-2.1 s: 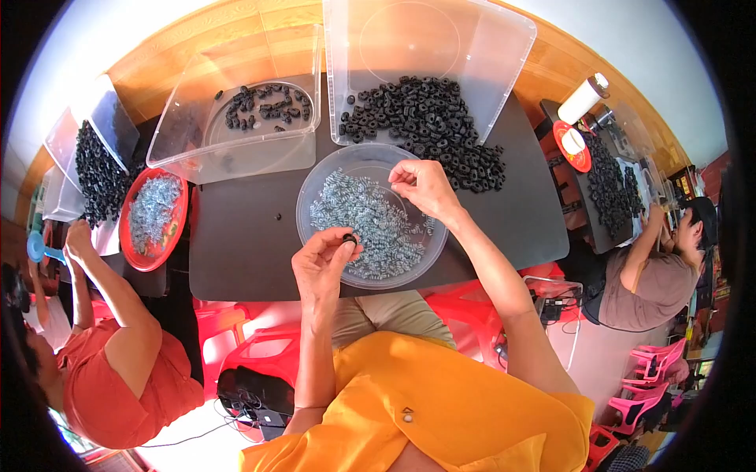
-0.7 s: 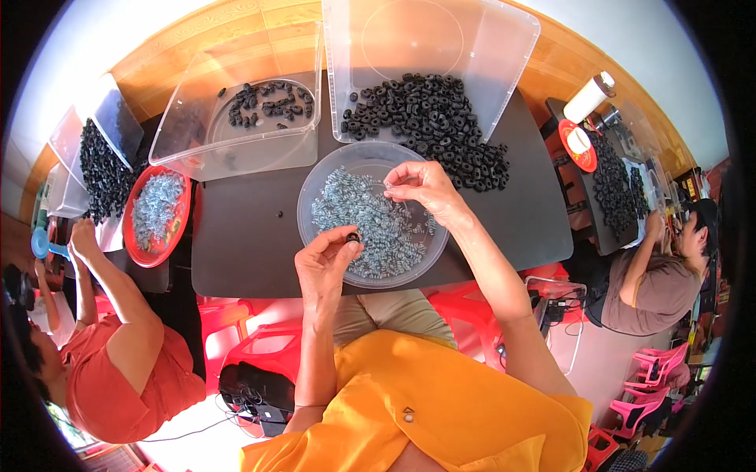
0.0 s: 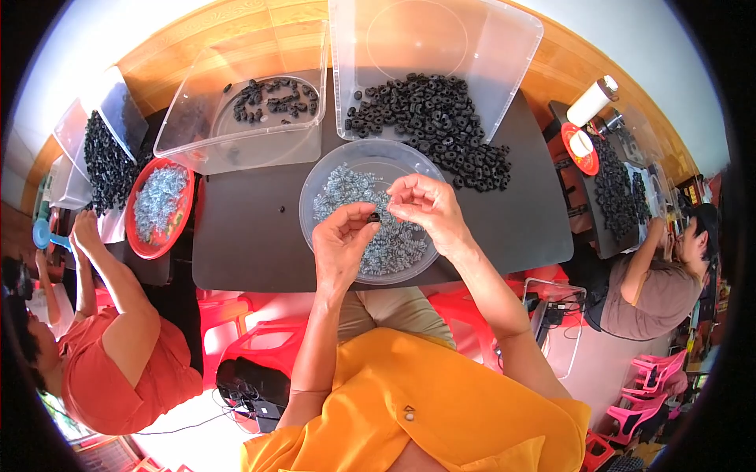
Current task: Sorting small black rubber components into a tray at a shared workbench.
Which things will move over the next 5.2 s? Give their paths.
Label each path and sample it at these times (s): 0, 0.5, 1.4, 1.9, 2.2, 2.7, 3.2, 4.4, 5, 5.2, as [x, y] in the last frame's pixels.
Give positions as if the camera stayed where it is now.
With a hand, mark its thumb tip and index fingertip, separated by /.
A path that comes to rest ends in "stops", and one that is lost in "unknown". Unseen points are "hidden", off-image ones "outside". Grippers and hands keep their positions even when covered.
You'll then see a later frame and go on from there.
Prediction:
black plastic ring housing: [373, 217] [376, 224] [370, 229] [369, 225] [369, 222] [371, 226] [380, 237] [380, 239] [375, 227] [372, 222]
black plastic plunger: hidden hidden hidden hidden [377, 93] [400, 171] [390, 229] [385, 237] hidden hidden
left hand: [376, 226]/[371, 208] [378, 231]/[373, 218] [371, 237]/[366, 225] [369, 233]/[363, 222] [370, 230]/[364, 221] [373, 233]/[367, 221] [380, 246]/[376, 230] [383, 243]/[379, 233] [381, 237]/[376, 230] [381, 235]/[377, 229]
right hand: [393, 209]/[391, 196] [387, 221]/[386, 214] [378, 88]/[376, 90] [375, 98]/[369, 100] [379, 78]/[377, 80] [408, 170]/[397, 160] [400, 228]/[390, 223] [395, 233]/[394, 233] [394, 249]/[374, 226] [393, 244]/[376, 224]

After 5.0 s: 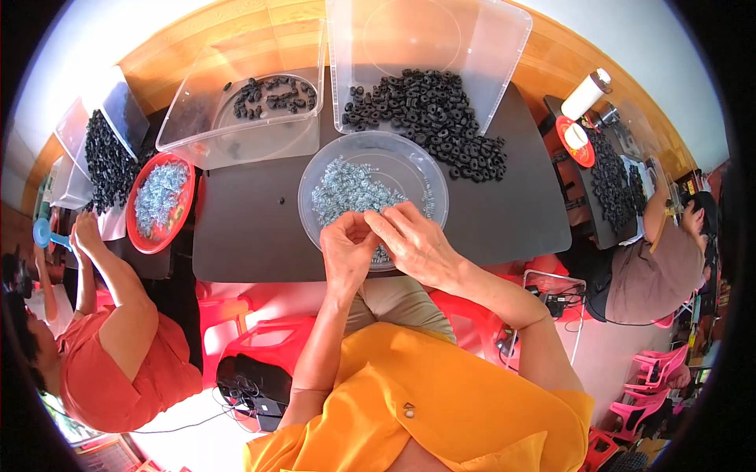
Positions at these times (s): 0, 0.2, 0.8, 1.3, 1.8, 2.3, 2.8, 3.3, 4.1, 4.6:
black plastic ring housing: [373, 216] [370, 211] [364, 198] hidden hidden hidden hidden hidden hidden hidden
black plastic ring housing: hidden hidden hidden hidden hidden hidden [386, 224] [364, 217] [370, 201] [374, 192]
left hand: [379, 226]/[375, 220] [379, 224]/[375, 219] [355, 202]/[353, 193] [285, 95]/[277, 79] [370, 217]/[368, 204] [363, 215]/[366, 206] [383, 231]/[383, 214] [361, 218]/[365, 203] [383, 190]/[383, 186] [381, 201]/[382, 186]
right hand: [392, 238]/[372, 214] [390, 233]/[374, 212] [400, 222]/[404, 193] [474, 186]/[476, 183] [462, 171]/[464, 163] [466, 161]/[469, 158] [409, 206]/[411, 199] [408, 190]/[409, 182] [391, 194]/[397, 185] [404, 186]/[414, 173]

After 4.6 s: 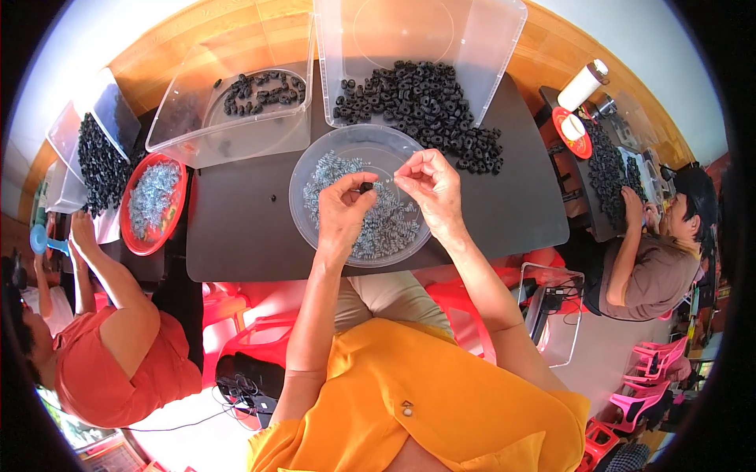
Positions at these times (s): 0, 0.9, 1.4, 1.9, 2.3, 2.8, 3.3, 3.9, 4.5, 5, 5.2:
black plastic ring housing: [366, 186] [376, 204] [366, 204] [360, 207] [355, 211] [371, 222] [372, 225] [375, 223] [376, 215] hidden hidden
left hand: [374, 195]/[375, 180] [375, 214]/[371, 195] [365, 214]/[361, 200] [361, 215]/[357, 203] [359, 219]/[353, 206] [371, 230]/[365, 216] [371, 234]/[367, 219] [376, 229]/[373, 218] [377, 218]/[373, 212] [371, 209]/[366, 204] [369, 213]/[366, 207]
right hand: [397, 180]/[407, 166] [390, 207]/[387, 199] [373, 82]/[372, 82] [356, 82]/[356, 80] [366, 83]/[362, 80] [393, 212]/[383, 202] [387, 222]/[379, 213] [388, 216]/[385, 213] [382, 228]/[377, 204] [379, 217]/[372, 201] [373, 225]/[365, 198]

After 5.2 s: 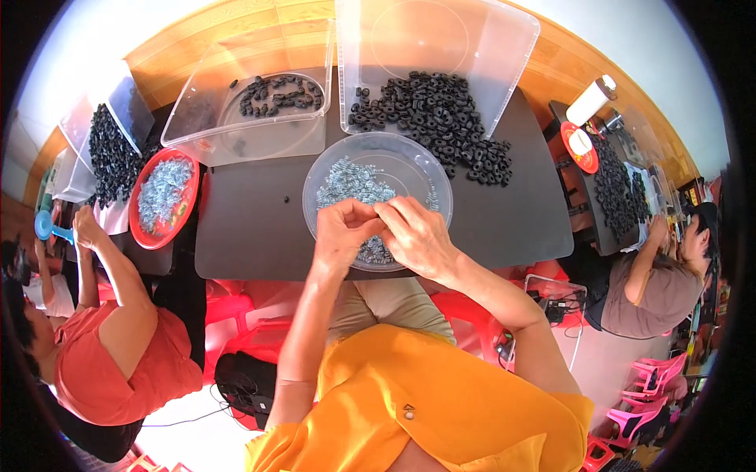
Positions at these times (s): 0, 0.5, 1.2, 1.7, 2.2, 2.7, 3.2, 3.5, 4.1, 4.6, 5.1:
black plastic ring housing: hidden hidden [446, 180] [386, 217] [384, 217] [375, 220] [386, 226] [377, 225] [376, 221] [371, 219] [382, 229]
black plastic plunger: hidden hidden hidden hidden hidden hidden hidden hidden hidden [377, 126] [399, 224]
left hand: [380, 219]/[377, 214] [297, 97]/[287, 77] [389, 222]/[389, 211] [388, 222]/[384, 214] [383, 222]/[379, 216] [373, 221]/[372, 211] [380, 233]/[375, 222] [376, 230]/[371, 220] [375, 227]/[370, 217] [369, 226]/[362, 216] [378, 233]/[373, 222]
right hand: [383, 231]/[377, 204] [463, 198]/[465, 191] [448, 189]/[450, 176] [432, 199]/[432, 189] [431, 196]/[429, 189] [407, 222]/[403, 213] [400, 226]/[399, 216] [394, 224]/[393, 218] [378, 90]/[380, 88] [384, 124]/[377, 120] [406, 225]/[399, 217]

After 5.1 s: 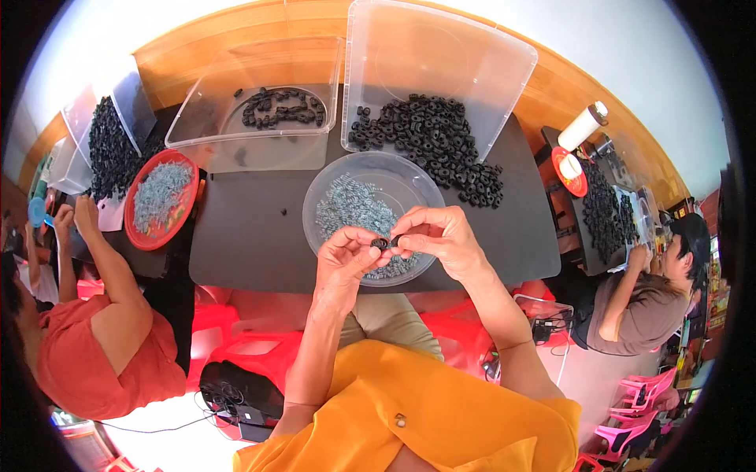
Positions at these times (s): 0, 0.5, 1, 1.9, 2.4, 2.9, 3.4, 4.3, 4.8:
black plastic ring housing: [379, 244] [381, 248] [384, 243] [303, 137] [259, 80] hidden hidden hidden hidden
black plastic plunger: [396, 241] [391, 247] [388, 240] [309, 133] [266, 76] hidden hidden hidden hidden
black plastic ring housing: hidden hidden hidden hidden hidden hidden [429, 163] [371, 238] [360, 239]
left hand: [375, 248]/[371, 237] [380, 254]/[377, 242] [384, 248]/[379, 242] [375, 233]/[369, 229] [260, 91]/[254, 82] [343, 207]/[343, 191] [366, 238]/[365, 224] [374, 245]/[370, 231] [364, 244]/[360, 229]
right hand: [403, 241]/[396, 233] [401, 245]/[392, 236] [398, 240]/[392, 232] [382, 239]/[381, 229] [438, 236]/[446, 223] [441, 179]/[441, 172] [431, 168]/[427, 162] [400, 206]/[396, 201] [396, 202]/[394, 196]

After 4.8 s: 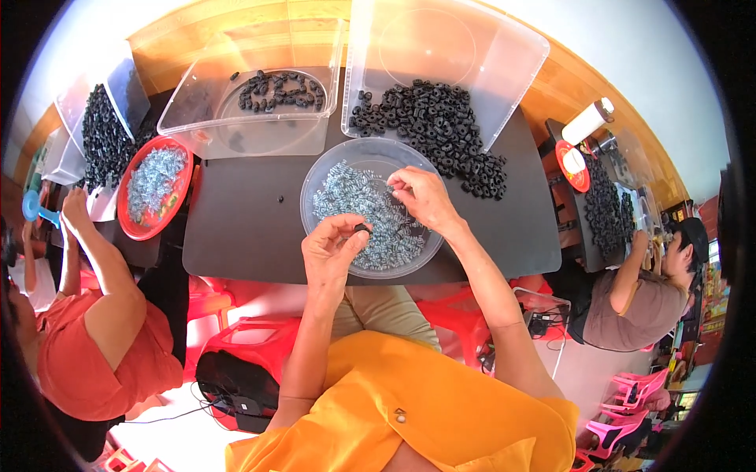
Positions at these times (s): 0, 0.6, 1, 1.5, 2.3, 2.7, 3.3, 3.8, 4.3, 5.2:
black plastic ring housing: [361, 229] [367, 226] [372, 230] [361, 227] [356, 229] [385, 241] [391, 244] hidden hidden hidden
small metal spring: [391, 189] [390, 207] [379, 224] hidden hidden hidden hidden hidden hidden hidden
black plastic plunger: hidden hidden hidden hidden [388, 144] [397, 237] [397, 244] hidden hidden hidden
left hand: [365, 234]/[361, 218] [362, 230]/[359, 220] [366, 233]/[362, 224] [358, 230]/[354, 223] [352, 233]/[349, 225] [380, 245]/[376, 236] [387, 252]/[386, 238] [383, 232]/[382, 228] [379, 230]/[378, 226] [379, 218]/[382, 207]
right hand: [398, 190]/[396, 183] [396, 206]/[390, 201] [386, 226]/[385, 220] [399, 123]/[399, 124] [393, 141]/[387, 141] [407, 236]/[399, 231] [408, 241]/[406, 239] [395, 240]/[392, 225] [389, 241]/[388, 220] [456, 181]/[461, 174]

